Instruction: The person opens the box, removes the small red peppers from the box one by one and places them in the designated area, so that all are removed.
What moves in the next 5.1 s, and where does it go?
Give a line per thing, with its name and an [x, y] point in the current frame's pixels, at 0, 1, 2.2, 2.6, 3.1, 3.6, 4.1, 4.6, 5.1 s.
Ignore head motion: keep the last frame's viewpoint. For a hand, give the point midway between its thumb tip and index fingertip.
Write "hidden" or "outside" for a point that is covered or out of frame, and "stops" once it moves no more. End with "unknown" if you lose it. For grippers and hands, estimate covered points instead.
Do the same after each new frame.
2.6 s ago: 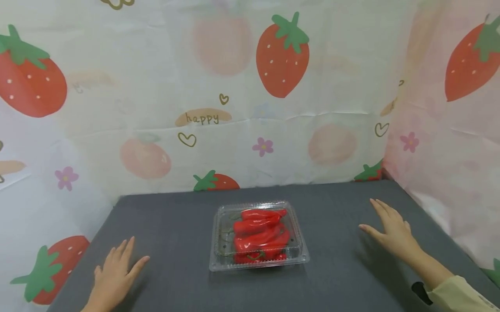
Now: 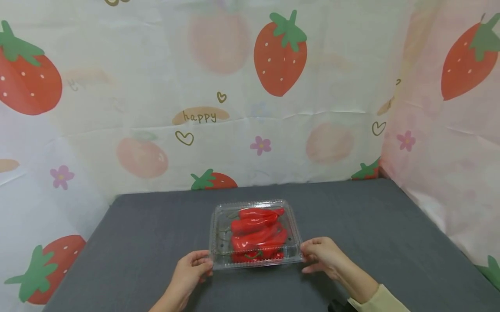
left hand: [211, 250] [213, 247] [215, 253] [217, 254] [222, 253] [211, 250] [213, 250] [211, 253] [211, 259]

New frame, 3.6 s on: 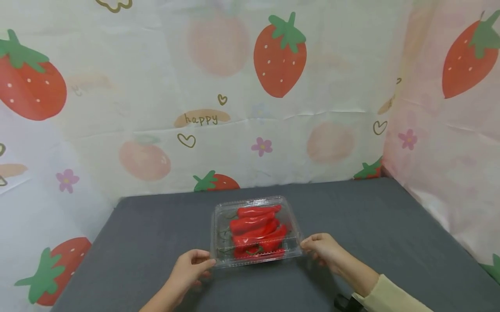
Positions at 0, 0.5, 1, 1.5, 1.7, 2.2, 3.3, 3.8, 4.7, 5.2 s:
left hand: [214, 250] [216, 250] [214, 253] [214, 260] [214, 260] [214, 248] [209, 217] [208, 207] [207, 195] [206, 220]
right hand: [294, 240] [296, 237] [296, 243] [300, 249] [301, 246] [302, 234] [297, 207] [295, 198] [294, 189] [292, 185]

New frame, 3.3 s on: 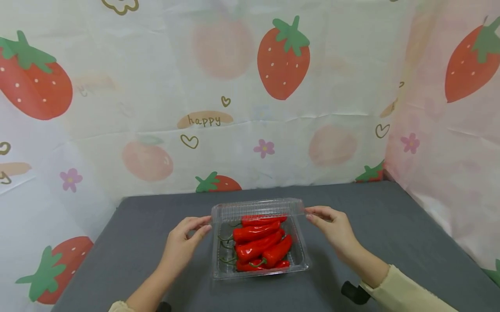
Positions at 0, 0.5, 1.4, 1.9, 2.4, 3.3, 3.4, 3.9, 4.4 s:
left hand: [211, 218] [211, 208] [210, 195] [208, 221] [216, 238] [216, 241] stops
right hand: [299, 209] [297, 200] [296, 191] [294, 186] [293, 182] [286, 173] [286, 173] [284, 176] [282, 182]

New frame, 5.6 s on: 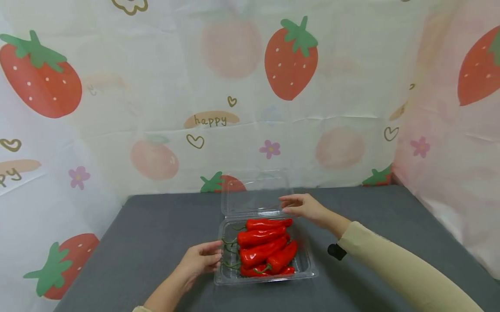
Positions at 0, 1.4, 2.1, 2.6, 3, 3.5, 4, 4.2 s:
small red pepper: [267, 224] [267, 227] [268, 229] [269, 230] [278, 219] [284, 213] [291, 209] [297, 206]
right hand: [276, 202] [262, 216] [262, 223] [262, 224] [266, 214] [273, 206] [278, 200] [284, 197]

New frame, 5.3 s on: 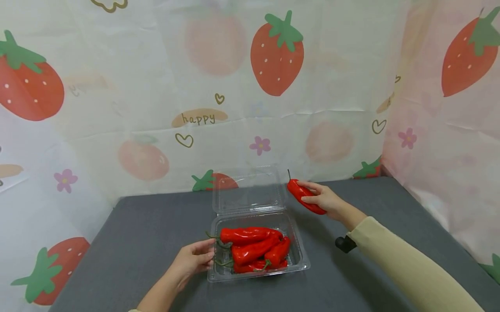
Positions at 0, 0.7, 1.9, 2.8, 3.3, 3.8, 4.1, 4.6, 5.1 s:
right hand: [294, 187] [298, 185] [299, 193] [304, 192] [298, 187] [277, 197] [265, 204] [248, 220] [244, 229]

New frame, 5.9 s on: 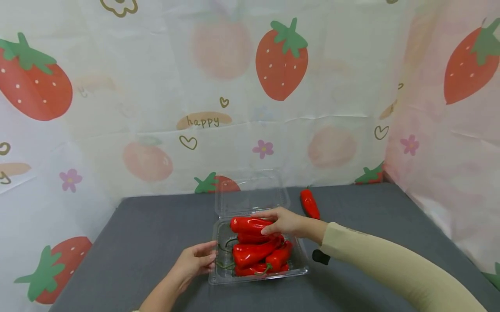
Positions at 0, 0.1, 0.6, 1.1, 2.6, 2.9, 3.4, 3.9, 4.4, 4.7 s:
small red pepper: [255, 226] [256, 224] [270, 210] [284, 203] [322, 194] [322, 197] [330, 196] [337, 197] [336, 202] [335, 202]
right hand: [253, 219] [255, 216] [269, 204] [282, 197] [316, 189] [319, 190] [324, 191] [332, 192] [330, 195] [330, 199]

